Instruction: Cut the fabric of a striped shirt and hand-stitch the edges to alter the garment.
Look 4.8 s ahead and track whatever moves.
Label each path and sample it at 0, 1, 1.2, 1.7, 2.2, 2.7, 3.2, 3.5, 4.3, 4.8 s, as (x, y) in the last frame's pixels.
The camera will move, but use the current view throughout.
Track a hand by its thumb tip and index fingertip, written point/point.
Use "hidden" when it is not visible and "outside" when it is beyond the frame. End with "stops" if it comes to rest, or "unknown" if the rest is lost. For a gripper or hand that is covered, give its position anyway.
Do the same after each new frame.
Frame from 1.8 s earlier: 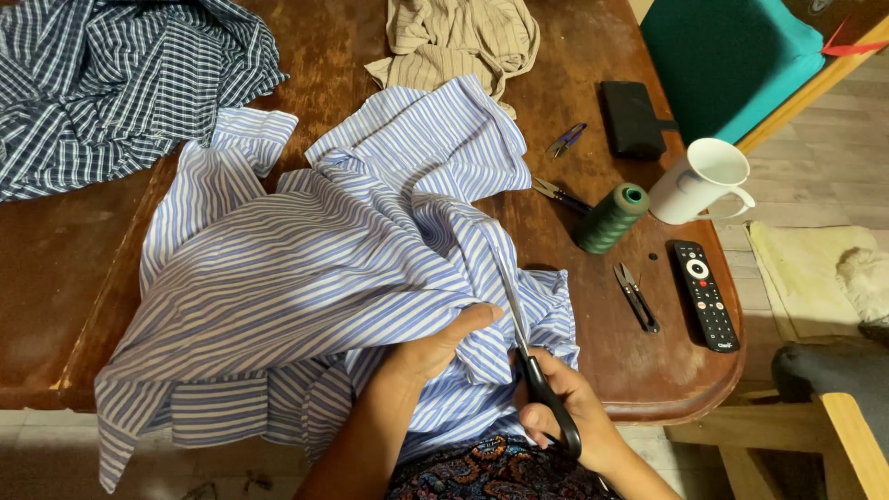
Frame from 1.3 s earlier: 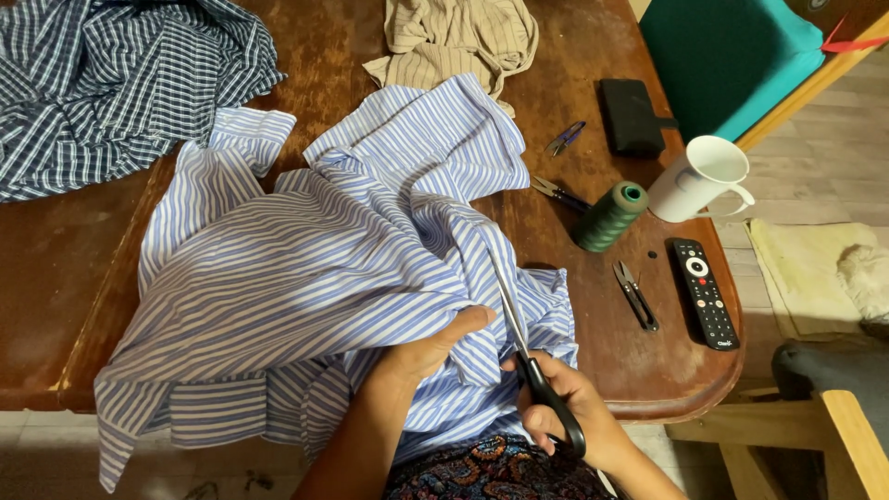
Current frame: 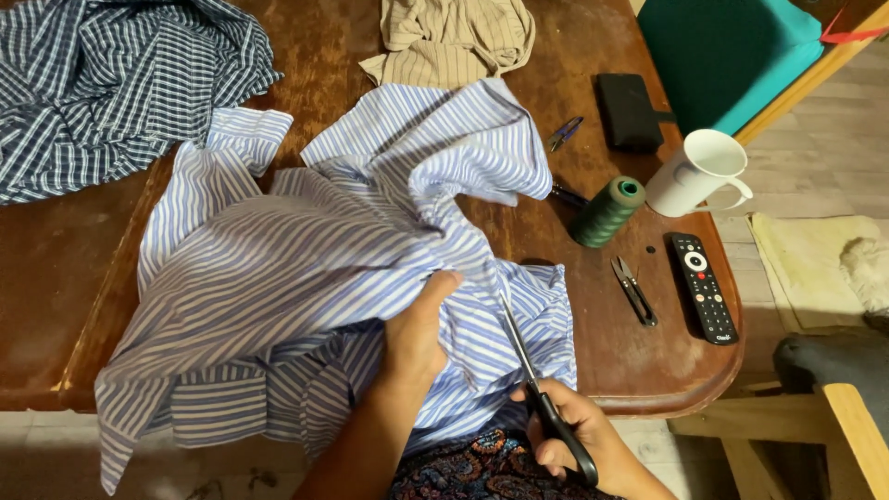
blue and white striped shirt: (361, 257) (360, 273) (361, 273) (361, 274) (360, 276) stops
black-handled fabric scissors: (539, 396) (534, 366) (535, 368) (531, 361) (533, 364) (529, 354) (530, 351) (536, 357) (541, 357) (547, 355)
left hand: (458, 273)/(446, 257) (486, 284)/(480, 280) (487, 284)/(479, 278) (490, 290)/(484, 288) (486, 293)/(481, 287) (487, 307)/(490, 302) (486, 311)/(491, 303) (486, 309)/(485, 301) (480, 330)/(467, 280) (466, 337)/(468, 298)
right hand: (532, 450)/(513, 399) (533, 415)/(507, 374) (536, 417)/(510, 380) (534, 408)/(505, 369) (533, 408)/(505, 374) (532, 404)/(498, 360) (533, 396)/(499, 362) (537, 405)/(505, 367) (547, 410)/(510, 368) (551, 404)/(511, 358)

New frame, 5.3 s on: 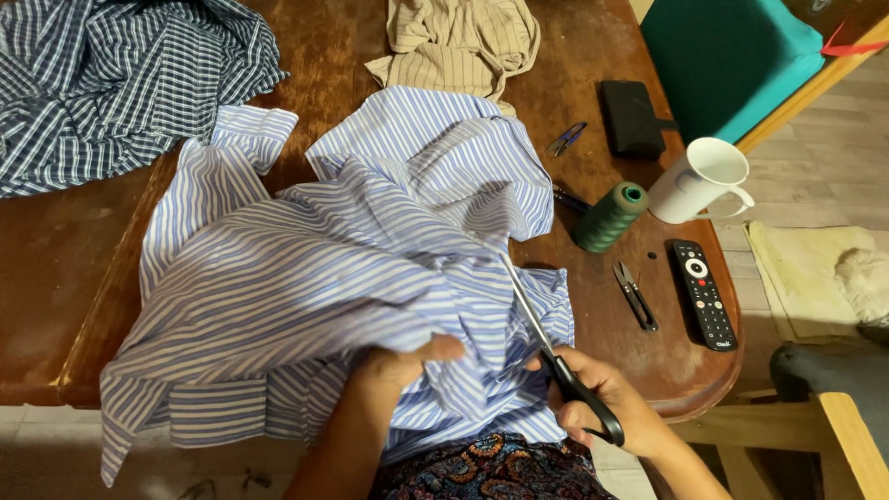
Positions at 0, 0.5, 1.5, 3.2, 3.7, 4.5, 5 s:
blue and white striped shirt: (361, 275) (358, 273) (363, 280) (373, 277) (378, 282) (380, 294) (384, 308)
black-handled fabric scissors: (554, 362) (540, 385) (533, 375) (543, 391) (548, 395) (549, 397) (547, 388)
left hand: (459, 348)/(462, 320) (465, 308)/(463, 322) (461, 317)/(444, 340) (338, 180)/(328, 187) (360, 217)/(324, 225) (377, 276)/(378, 273) (410, 292)/(379, 266)
right hand: (565, 414)/(526, 371) (542, 441)/(515, 392) (528, 432)/(506, 378) (547, 443)/(519, 402) (552, 444)/(521, 406) (558, 449)/(525, 404) (545, 444)/(523, 400)

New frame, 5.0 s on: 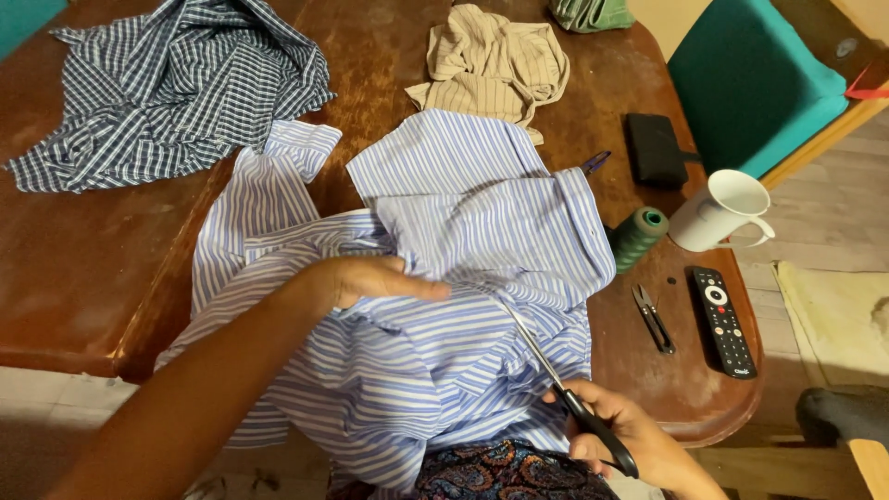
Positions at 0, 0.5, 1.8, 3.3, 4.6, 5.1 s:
blue and white striped shirt: (417, 306) (400, 260) (405, 268) (408, 264) stops
black-handled fabric scissors: (565, 394) (562, 392) (550, 389) (549, 390) (544, 377) (546, 375)
left hand: (444, 289)/(412, 269) (503, 296)/(498, 275) (484, 339)/(501, 289) (489, 328)/(493, 301) (511, 310)/(512, 274) (513, 313)/(513, 281)
right hand: (561, 447)/(542, 406) (565, 450)/(537, 397) (585, 448)/(522, 398) (554, 446)/(523, 399) (536, 432)/(517, 383) (549, 435)/(522, 381)

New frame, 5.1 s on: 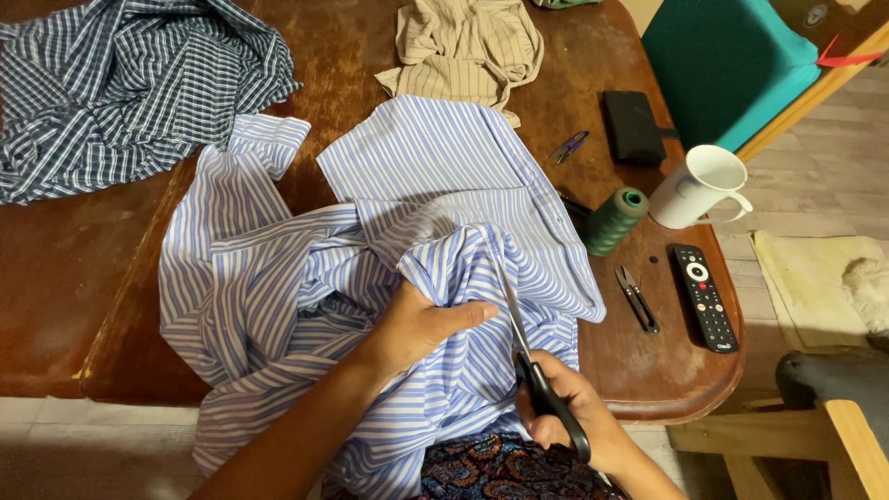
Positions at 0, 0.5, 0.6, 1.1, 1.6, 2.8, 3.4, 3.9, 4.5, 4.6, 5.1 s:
black-handled fabric scissors: (531, 368) (531, 369) (533, 369) (540, 375) (545, 368) (548, 374) (544, 372) (541, 371) (538, 403) (537, 404) (526, 390)
left hand: (493, 307)/(492, 274) (491, 304)/(487, 258) (489, 304)/(481, 266) (484, 295)/(461, 286) (488, 301)/(475, 282) (487, 303)/(478, 284) (494, 304)/(459, 303) (495, 308)/(448, 306) (456, 312)/(441, 303) (461, 320)/(451, 306) (468, 319)/(452, 307)
right hand: (536, 430)/(507, 375) (530, 425)/(504, 371) (533, 425)/(506, 375) (550, 440)/(518, 386) (563, 431)/(519, 377) (555, 435)/(522, 377) (549, 434)/(519, 379) (530, 426)/(519, 386) (535, 464)/(515, 401) (538, 465)/(511, 403) (525, 449)/(505, 398)

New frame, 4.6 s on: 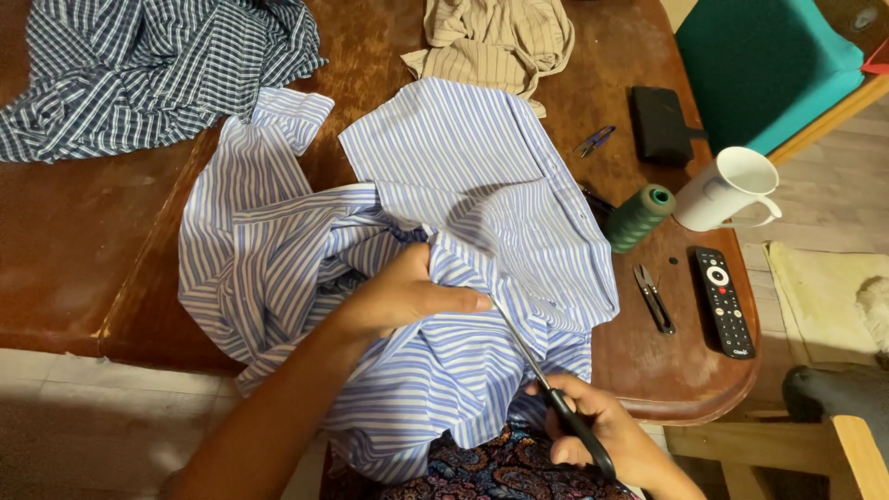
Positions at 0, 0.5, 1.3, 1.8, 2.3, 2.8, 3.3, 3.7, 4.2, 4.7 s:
blue and white striped shirt: (410, 233) (407, 235) (447, 250) (455, 258) (454, 258) (425, 237) (424, 235) (471, 264) stops
black-handled fabric scissors: (553, 394) (544, 380) (552, 382) (544, 374) (544, 374) (545, 373) (548, 372) (545, 368) (541, 362) (531, 359)
left hand: (485, 305)/(475, 290) (491, 305)/(475, 292) (482, 291)/(462, 274) (481, 310)/(458, 298) (481, 312)/(457, 297) (479, 323)/(477, 307) (473, 325)/(466, 296) (459, 297)/(438, 280) (464, 298)/(447, 282) (468, 308)/(478, 286)
right hand: (551, 455)/(526, 392) (540, 438)/(521, 387) (546, 438)/(525, 385) (560, 431)/(517, 376) (560, 428)/(519, 378) (560, 432)/(518, 374) (554, 434)/(521, 377) (556, 429)/(518, 368) (542, 420)/(514, 366) (534, 417)/(502, 362)

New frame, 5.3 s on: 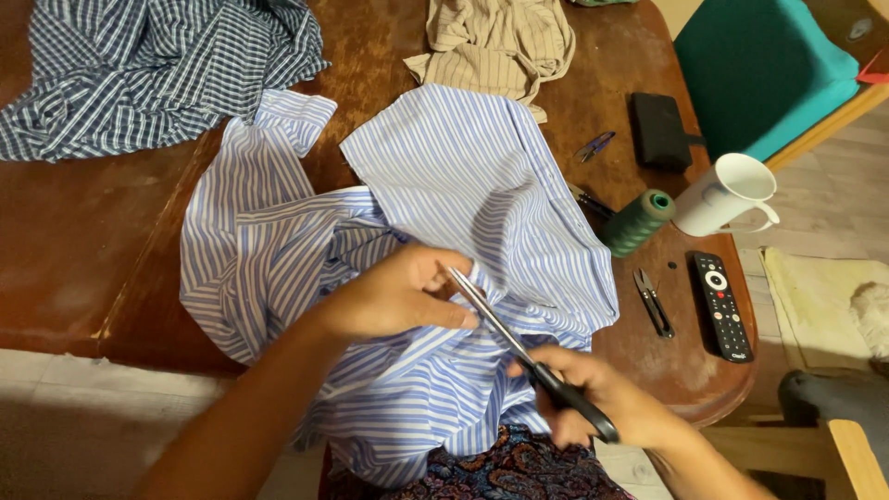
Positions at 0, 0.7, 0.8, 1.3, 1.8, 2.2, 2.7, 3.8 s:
blue and white striped shirt: (479, 271) (411, 273) (411, 273) (411, 273) (411, 273) (411, 273) (441, 273) (414, 216)
black-handled fabric scissors: (536, 372) (658, 333) (652, 330) (646, 331) (631, 330) (652, 324) stops
striped shirt sleeve piece: hidden (356, 419) (325, 449) (128, 230) (59, 154) (109, 186) stops
green thread cone: (636, 222) (636, 222) (636, 222) (636, 222) (636, 222) (636, 222) (636, 222) (662, 201)
left hand: (475, 325)/(471, 306) (346, 410)/(348, 401) (285, 396)/(291, 379) unknown
right hand: (551, 442)/(513, 375) (661, 376)/(675, 334) (652, 371)/(669, 334) (645, 374)/(658, 335) (631, 377)/(643, 337) (600, 368)/(614, 314) (555, 153)/(539, 145) (653, 211)/(672, 173)

